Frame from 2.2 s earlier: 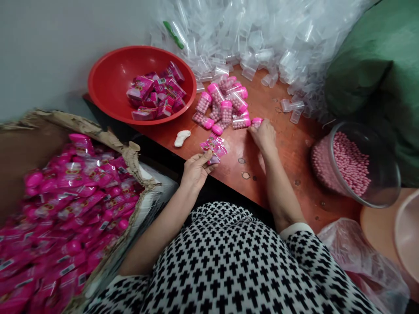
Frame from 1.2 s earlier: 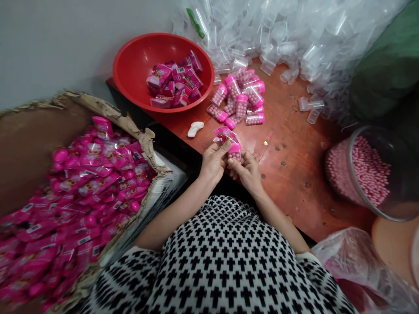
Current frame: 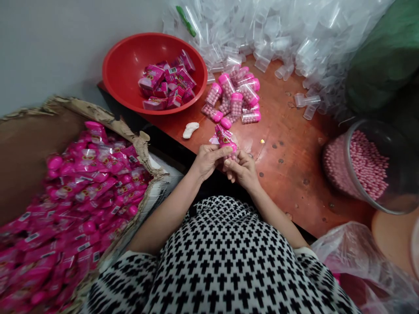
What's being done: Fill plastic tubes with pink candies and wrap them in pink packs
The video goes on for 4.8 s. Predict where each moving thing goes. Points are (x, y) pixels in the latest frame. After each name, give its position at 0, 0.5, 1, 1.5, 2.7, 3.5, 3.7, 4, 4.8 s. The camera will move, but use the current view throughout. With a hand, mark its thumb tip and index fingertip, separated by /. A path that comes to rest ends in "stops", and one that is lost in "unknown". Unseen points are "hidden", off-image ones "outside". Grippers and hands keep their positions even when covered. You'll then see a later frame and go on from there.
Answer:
candy tube with pink cap: (231, 153) (242, 148) (248, 154) (253, 146) (235, 154) (234, 158) (231, 155) (229, 146) hidden
pink printed wrapper sleeve: (224, 137) (217, 130) (232, 144) (225, 142) (228, 135) (232, 135) (229, 135) (228, 141) hidden
left hand: (236, 148)/(229, 156) (226, 136)/(224, 142) (244, 157)/(235, 162) (228, 141)/(224, 147) (237, 141)/(232, 149) (243, 147)/(237, 155) (238, 145)/(232, 152) (239, 151)/(235, 155) (224, 144)/(225, 139)
right hand: (224, 160)/(229, 160) (236, 155)/(240, 158) (235, 142)/(237, 134) (245, 149)/(254, 142) (235, 159)/(232, 160) (235, 156)/(231, 159) (236, 157)/(233, 153) (234, 157)/(240, 152) (237, 147)/(239, 154)

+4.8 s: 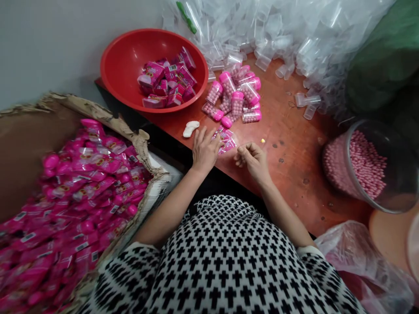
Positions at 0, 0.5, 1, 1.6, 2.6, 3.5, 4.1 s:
candy tube with pink cap: (252, 116) (252, 116) (250, 114) (266, 135) (235, 147) (231, 148) hidden
pink printed wrapper sleeve: (225, 140) (232, 132) (225, 141) (217, 136) (222, 128) (224, 129) hidden
left hand: (225, 143)/(225, 138) (228, 142)/(225, 134) (232, 147)/(225, 151) (216, 134)/(215, 138) (234, 133)/(229, 142) (234, 141)/(231, 145) (209, 140)/(206, 131)
right hand: (239, 146)/(240, 153) (231, 135)/(237, 128) (243, 114)/(250, 115) (262, 137)/(261, 131) (233, 150)/(241, 142) (235, 153)/(240, 143) (242, 142)/(243, 143)

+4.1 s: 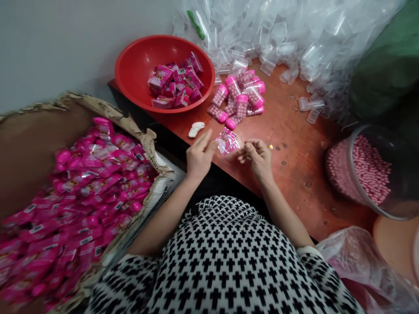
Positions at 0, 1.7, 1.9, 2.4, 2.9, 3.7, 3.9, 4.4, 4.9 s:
candy tube with pink cap: (242, 106) (242, 106) (242, 106) (242, 106) (241, 104) (240, 138) (242, 143) (236, 152) (235, 150)
pink printed wrapper sleeve: hidden (227, 137) (230, 136) (226, 138) (221, 137) (214, 140) (215, 138) (213, 137) (221, 136)
right hand: (246, 143)/(246, 144) (230, 135)/(233, 130) (226, 131)/(232, 127) (231, 136)/(239, 127) (241, 108)/(246, 104) (233, 137)/(233, 135) (233, 140)/(235, 139) (237, 147)/(236, 150) (233, 153)/(234, 152)

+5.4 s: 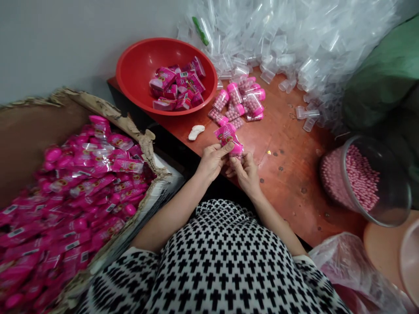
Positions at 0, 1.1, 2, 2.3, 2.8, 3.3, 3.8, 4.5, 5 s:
candy tube with pink cap: (236, 123) (236, 123) (236, 123) (236, 123) (236, 123) (236, 123) (234, 127) (232, 157) (230, 156)
pink printed wrapper sleeve: hidden hidden (235, 151) (235, 151) (239, 148) (236, 151) (226, 150) (213, 143) (221, 137)
left hand: (237, 143)/(230, 150) (237, 151)/(231, 158) (219, 149)/(215, 138) (235, 154)/(238, 151) (213, 137)/(207, 128) (229, 147)/(226, 146) (230, 150)/(225, 154) (211, 137)/(211, 141) (229, 142)/(223, 147)
right hand: (231, 158)/(235, 158) (232, 159)/(234, 158) (259, 144)/(259, 150) (252, 148)/(252, 153) (243, 146)/(249, 140) (239, 147)/(244, 140) (239, 128)/(234, 125) (236, 154)/(231, 160) (232, 154)/(228, 158)

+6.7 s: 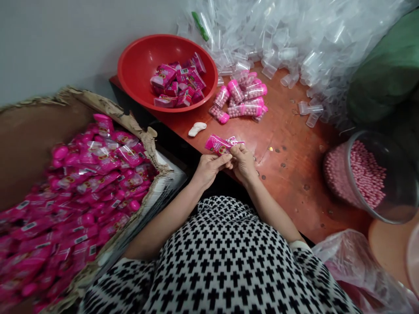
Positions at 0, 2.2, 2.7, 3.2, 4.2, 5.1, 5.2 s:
candy tube with pink cap: (219, 113) (219, 113) (219, 113) (219, 113) (219, 113) (221, 122) (218, 124)
pink printed wrapper sleeve: hidden (227, 146) (227, 146) (227, 146) (231, 160) (205, 151) (203, 146)
right hand: (229, 146)/(233, 152) (278, 208)/(272, 195) (280, 207)/(277, 189) (282, 205)/(282, 187) (230, 159)/(225, 144) (219, 118)/(211, 120) (221, 117)/(216, 118)

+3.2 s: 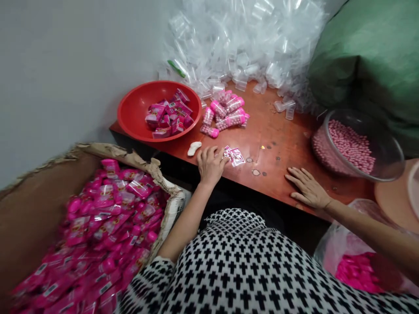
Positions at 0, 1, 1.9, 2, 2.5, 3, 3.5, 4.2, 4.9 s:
candy tube with pink cap: (210, 131) (210, 131) (214, 136) (211, 139) (224, 153) (220, 155) (222, 155) (222, 155) (206, 157)
pink printed wrapper sleeve: (227, 154) (232, 165) (207, 164) (204, 161) (202, 152) (203, 144) (210, 140) (216, 145) (202, 157)
left hand: (227, 158)/(226, 150) (232, 160)/(232, 164) (205, 156)/(204, 159) (201, 155)/(200, 159) (195, 149)/(198, 151) (203, 142)/(203, 148) (215, 142)/(217, 153) (226, 147)/(225, 160) (214, 160)/(214, 167)
right hand: (290, 195)/(285, 178) (230, 164)/(223, 153) (211, 133)/(205, 136) (212, 132)/(208, 134) (224, 157)/(229, 161) (220, 160)/(222, 164) (221, 159)/(221, 164) (222, 159)/(224, 166) (215, 162)/(219, 162)

